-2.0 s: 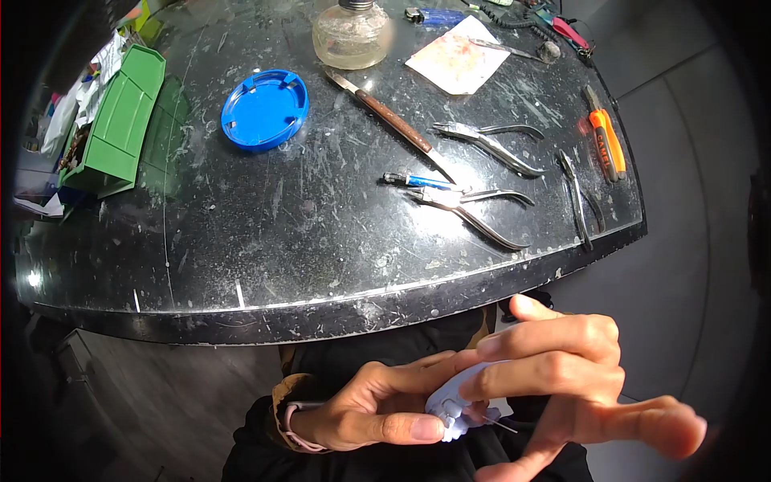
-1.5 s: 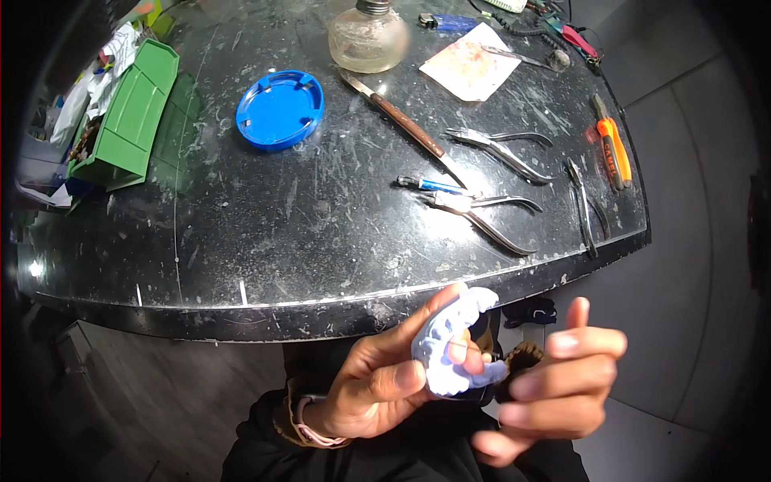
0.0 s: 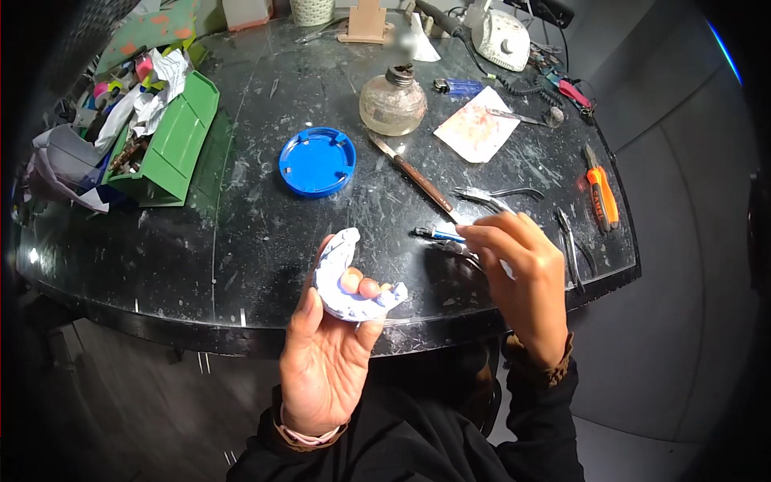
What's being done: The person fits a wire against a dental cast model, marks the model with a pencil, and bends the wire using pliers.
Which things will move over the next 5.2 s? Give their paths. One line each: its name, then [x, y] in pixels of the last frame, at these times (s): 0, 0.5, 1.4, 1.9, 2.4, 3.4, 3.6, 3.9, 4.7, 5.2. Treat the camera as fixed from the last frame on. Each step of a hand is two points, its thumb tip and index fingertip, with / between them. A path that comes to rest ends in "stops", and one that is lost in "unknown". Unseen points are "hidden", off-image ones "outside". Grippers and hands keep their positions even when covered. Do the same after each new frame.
thin bent metal wire: [343, 318] [351, 318] [370, 324] [372, 316] [374, 315] [372, 320] [372, 322] [378, 325] [375, 329] [373, 332]
short blue pencil: [443, 236] [452, 217] [421, 384] [419, 371] [418, 364] [415, 369] [413, 370] stops
left hand: [305, 294]/[334, 243] [306, 299]/[327, 243] [324, 317]/[331, 246] [334, 313]/[331, 245] [338, 309]/[336, 246] [318, 315]/[347, 253] [321, 319]/[342, 253] [338, 320]/[335, 251] [343, 322]/[336, 252] [340, 327]/[336, 252]
right hand: [485, 248]/[476, 233] [476, 232]/[471, 217] [384, 373]/[398, 361] [388, 359]/[395, 340] [379, 345]/[390, 339] [378, 345]/[401, 344] [373, 347]/[400, 348] [373, 349]/[398, 349] [377, 353]/[391, 350] [374, 351]/[397, 351]

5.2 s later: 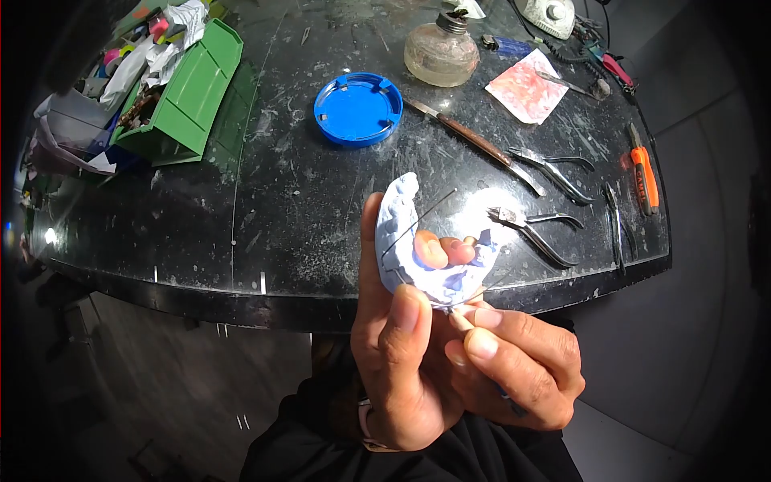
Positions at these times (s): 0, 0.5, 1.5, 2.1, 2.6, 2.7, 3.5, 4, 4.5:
pale blue dental cast: [407, 260] [409, 261] [418, 262] [427, 263] [424, 268] [427, 268] [384, 202] stops
thin bent metal wire: [434, 307] [434, 308] [442, 304] [443, 304] [444, 301] [448, 289] [484, 285] [480, 322] [419, 345]
short blue pencil: [487, 363] [486, 364] [481, 347] [639, 295] [562, 294] [569, 295] [588, 313] [611, 265] [437, 212]
left hand: [397, 301]/[387, 207] [365, 299]/[420, 244] [363, 301]/[427, 249] [398, 289]/[401, 209] [382, 299]/[396, 218] [399, 308]/[395, 214] [500, 328]/[483, 289] [502, 333]/[493, 321] [427, 357]/[420, 360]
right hand: [434, 330]/[475, 334] [434, 335]/[476, 335] [447, 333]/[486, 334] [552, 343]/[598, 322] [498, 296]/[516, 297] [503, 296]/[524, 299] [509, 312]/[553, 317] [542, 311]/[578, 274] [582, 214]/[599, 192]

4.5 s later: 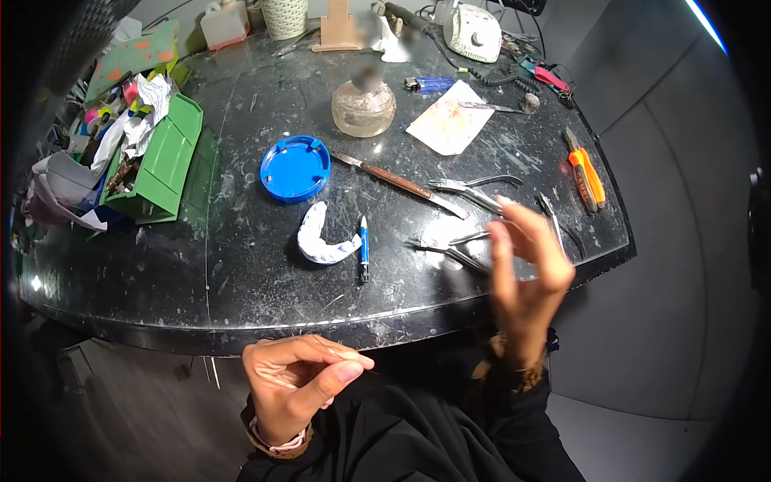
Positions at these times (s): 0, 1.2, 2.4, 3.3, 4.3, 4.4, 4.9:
thin bent metal wire: [343, 353] [452, 384] [470, 377] [492, 375] [472, 399] stops
steel pliers: [475, 190] [489, 385] [477, 387] [495, 384] [492, 404] [493, 403] [495, 391]
left hand: [352, 363]/[346, 365] [442, 405]/[451, 400] [450, 400]/[449, 397] [464, 394]/[464, 379] [450, 405]/[456, 404] [450, 400]/[460, 399] [452, 398]/[468, 390]
right hand: [491, 228]/[502, 206] [489, 400]/[494, 382] [485, 400]/[500, 381] [488, 389]/[504, 366] [499, 414]/[507, 394] [497, 411]/[505, 389] [492, 392]/[483, 348]

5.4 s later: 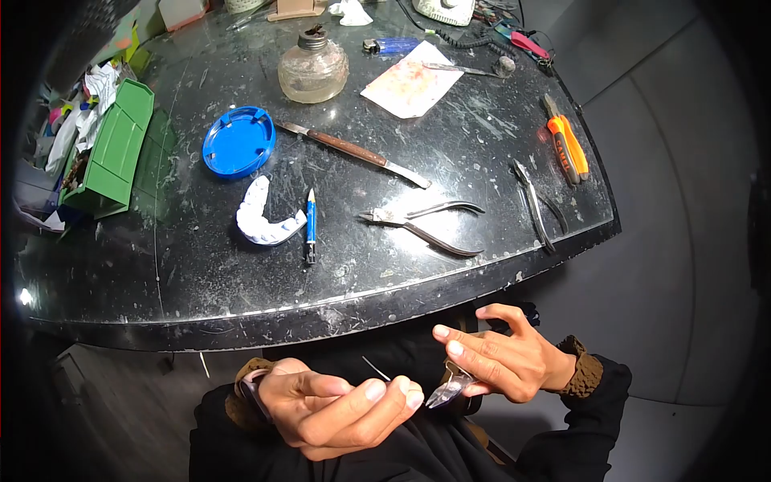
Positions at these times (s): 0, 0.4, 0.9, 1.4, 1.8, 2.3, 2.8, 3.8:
thin bent metal wire: [424, 400] [420, 409] [391, 441] [330, 422] [311, 439] [364, 421] [381, 426] [364, 416]
steel pliers: [454, 386] [457, 377] [545, 258] [494, 169] [486, 171] stops
left hand: [387, 390]/[408, 385] [388, 388]/[399, 398] [356, 406]/[373, 422] [317, 385]/[312, 404] [292, 388]/[288, 411] [324, 389]/[330, 401] [341, 396]/[353, 405] [334, 381]/[346, 391]
right hand: [453, 388]/[447, 339] [438, 391]/[456, 341] [566, 247]/[530, 220] [493, 161]/[494, 151] [408, 218]/[424, 208] [436, 445]/[414, 387] [420, 416]/[418, 412] [545, 192]/[554, 188]

